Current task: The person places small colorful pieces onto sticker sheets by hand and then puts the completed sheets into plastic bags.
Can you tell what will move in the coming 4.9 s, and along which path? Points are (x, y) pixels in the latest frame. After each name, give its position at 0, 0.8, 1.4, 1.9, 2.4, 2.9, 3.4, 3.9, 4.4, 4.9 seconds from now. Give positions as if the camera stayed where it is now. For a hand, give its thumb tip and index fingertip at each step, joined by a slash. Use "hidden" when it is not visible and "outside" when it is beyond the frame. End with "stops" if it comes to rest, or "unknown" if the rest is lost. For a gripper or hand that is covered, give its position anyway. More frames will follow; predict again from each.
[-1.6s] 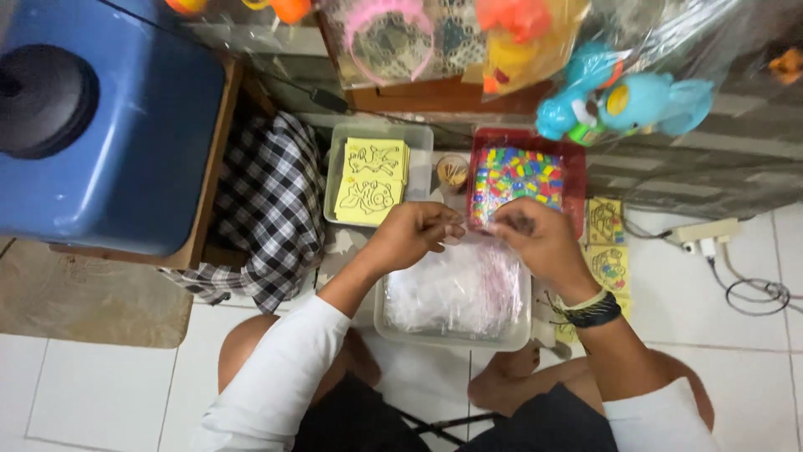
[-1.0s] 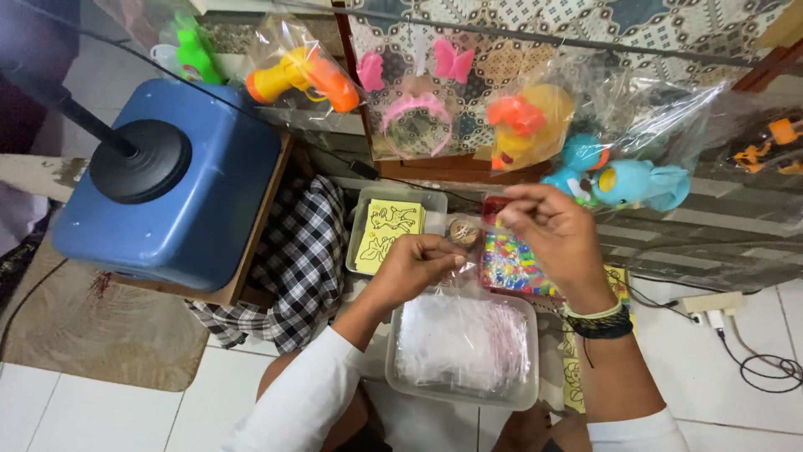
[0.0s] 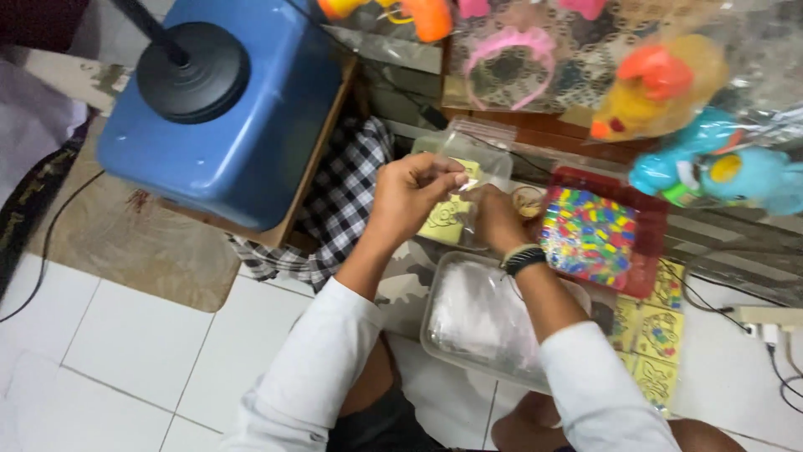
clear plastic bag: (478, 169) (449, 158) (506, 203) (565, 254) (560, 250) (551, 253) (560, 256) (529, 209) (529, 210) (556, 231)
yellow sticker sheet with fish drawing: (443, 218) (440, 216) (631, 224) (691, 243) (651, 254) (599, 267) (602, 269) (553, 221) (545, 219) (579, 242)
bunch of small colorful pieces: hidden hidden hidden hidden hidden hidden hidden hidden (584, 219) (688, 212)
left hand: (462, 183)/(460, 170) (438, 170)/(438, 160) (490, 205)/(490, 204) (555, 254)/(561, 251) (552, 255)/(556, 239) (567, 245)/(568, 231) (539, 256)/(558, 246) (507, 216)/(504, 212) (502, 215)/(494, 213) (533, 232)/(517, 230)
right hand: (467, 216)/(464, 197) (479, 214)/(481, 205) (659, 211)/(677, 204) (679, 216)/(685, 214) (633, 217)/(635, 208) (587, 246)/(583, 239) (597, 237)/(599, 235) (614, 223)/(609, 215) (579, 219)/(576, 214) (713, 215)/(724, 197)

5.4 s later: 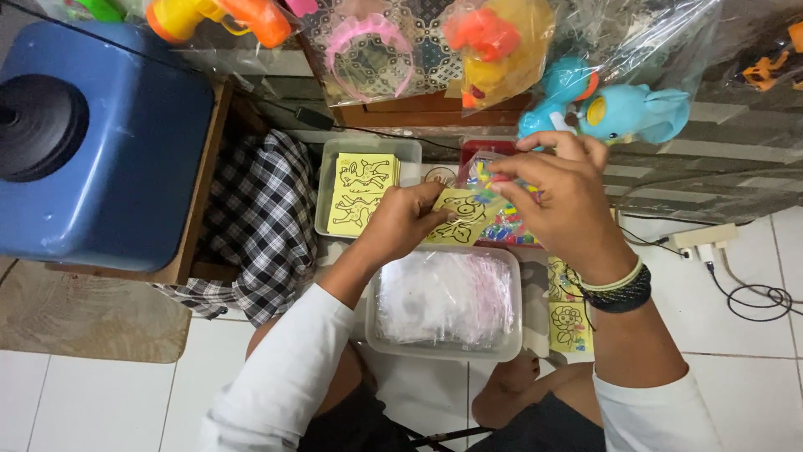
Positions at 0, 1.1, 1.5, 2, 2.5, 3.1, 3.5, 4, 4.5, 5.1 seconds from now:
clear plastic bag: (467, 211) (375, 176) (376, 179) (409, 183) (470, 203) (460, 207) (468, 217) (482, 209) stops
yellow sticker sheet with fish drawing: (460, 216) (370, 188) (373, 189) (400, 193) (463, 208) (454, 212) (464, 221) (478, 220) stops
bunch of small colorful pieces: (487, 192) (377, 181) (381, 180) (407, 186) (474, 200) (460, 205) (468, 216) (483, 223) (484, 226) (479, 237)
thin wooden toothpick: hidden hidden (445, 179) (482, 156) (488, 179) hidden hidden hidden hidden hidden
left hand: (448, 217)/(436, 217) (361, 197)/(350, 191) (357, 192)/(355, 183) (384, 197)/(370, 197) (446, 211)/(437, 208) (443, 215)/(427, 218) (452, 225)/(454, 215) (465, 198)/(470, 188) (454, 187)/(453, 155) (471, 216)/(481, 188)
right hand: (495, 188)/(491, 176) (449, 178)/(454, 168) (457, 168)/(453, 166) (514, 147)/(528, 140) (500, 170)/(504, 167) (505, 165)/(505, 138) (498, 186)/(499, 184) (509, 193)/(505, 197) (522, 184)/(513, 204) (526, 180)/(513, 193)

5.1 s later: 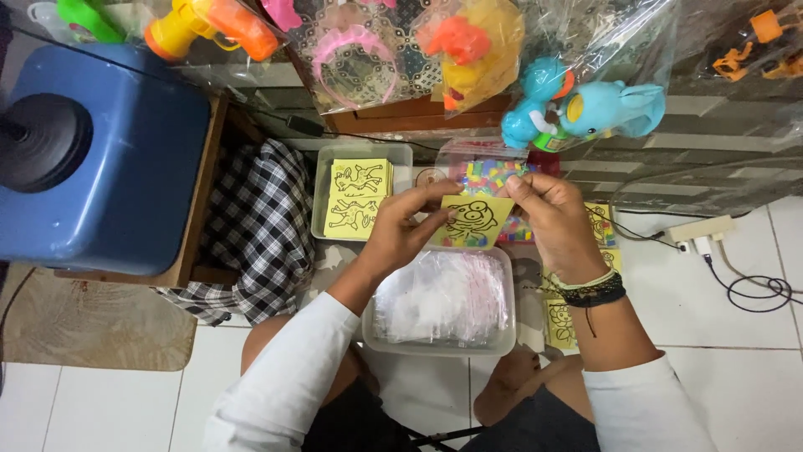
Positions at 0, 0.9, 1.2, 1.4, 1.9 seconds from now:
left hand: (461, 215)/(468, 187) (441, 201)/(447, 178) (444, 202)/(446, 177) (441, 203)/(442, 185) (436, 201)/(434, 199)
right hand: (513, 178)/(502, 192) (491, 201)/(494, 180) stops

